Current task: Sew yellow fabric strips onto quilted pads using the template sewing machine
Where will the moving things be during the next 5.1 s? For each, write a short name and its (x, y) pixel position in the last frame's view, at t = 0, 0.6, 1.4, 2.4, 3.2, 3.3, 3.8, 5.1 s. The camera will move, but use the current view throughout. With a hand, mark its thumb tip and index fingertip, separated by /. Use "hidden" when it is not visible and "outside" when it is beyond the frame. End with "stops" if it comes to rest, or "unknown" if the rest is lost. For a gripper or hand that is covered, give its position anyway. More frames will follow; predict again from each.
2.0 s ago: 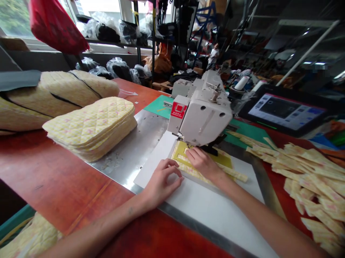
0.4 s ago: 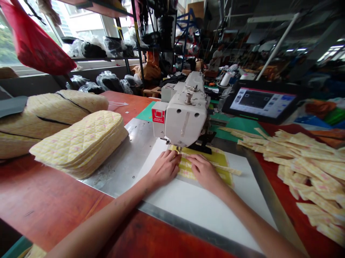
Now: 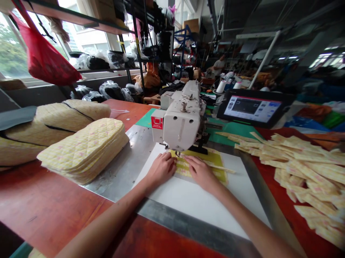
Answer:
yellow fabric strip: (206, 164) (207, 168) (194, 164) (162, 158) (165, 159) (165, 159) (164, 159) (167, 150)
left hand: (175, 163)/(177, 162) (173, 169)/(177, 165) (171, 192)/(175, 185) (175, 168)/(174, 168) (174, 171)/(174, 172) (175, 172)/(174, 173) (176, 173)/(177, 173) (176, 163)/(180, 161)
right hand: (190, 165)/(181, 157) (192, 168)/(183, 162) (213, 172)/(205, 170) (177, 169)/(178, 168) (177, 171)/(179, 172) (177, 171)/(178, 172) (178, 171)/(176, 170) (200, 159)/(195, 168)

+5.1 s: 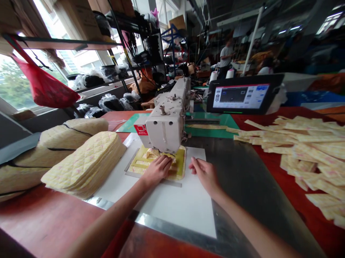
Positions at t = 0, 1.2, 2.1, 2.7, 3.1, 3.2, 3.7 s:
right hand: (192, 158)/(190, 169) (190, 159)/(189, 170) (185, 170)/(176, 164) (184, 169)/(175, 164) (184, 168)/(174, 163) (184, 168)/(174, 163) (189, 167)/(178, 162)

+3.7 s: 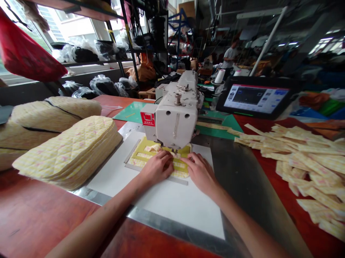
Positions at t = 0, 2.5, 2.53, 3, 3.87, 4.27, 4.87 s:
yellow fabric strip: (162, 149) (190, 151) stops
left hand: (172, 163)/(176, 159) outside outside (90, 85)/(101, 89) (122, 130)/(127, 130) (127, 141)/(130, 140) unknown

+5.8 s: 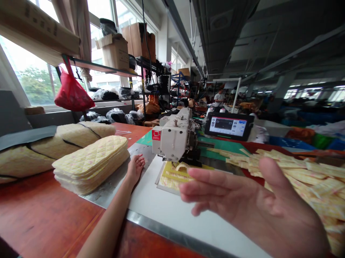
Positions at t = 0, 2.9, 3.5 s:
left hand: (139, 157)/(141, 156) (145, 157)/(144, 156) (165, 186)/(167, 189)
right hand: (256, 154)/(194, 177) (214, 161)/(213, 170) (221, 191)/(223, 192)

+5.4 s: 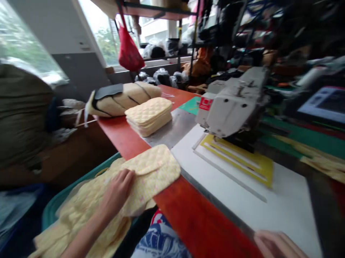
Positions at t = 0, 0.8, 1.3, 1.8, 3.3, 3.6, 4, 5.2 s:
yellow quilted pad: (149, 110) (149, 108) (178, 138) (225, 187) (231, 160) stops
left hand: (134, 181)/(137, 179) (149, 118)/(147, 116) unknown

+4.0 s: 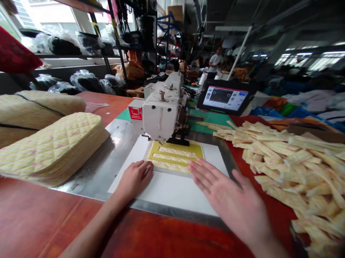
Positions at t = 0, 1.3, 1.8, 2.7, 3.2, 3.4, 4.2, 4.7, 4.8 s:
yellow fabric strip: hidden hidden hidden hidden (208, 194) (183, 210) (191, 226) (196, 226) (195, 227)
left hand: (152, 168)/(154, 168) (151, 168)/(155, 167) (151, 168)/(155, 167) (154, 172)/(153, 167) (180, 175)/(181, 177) (187, 179)/(184, 179) (188, 187)/(183, 187) stops

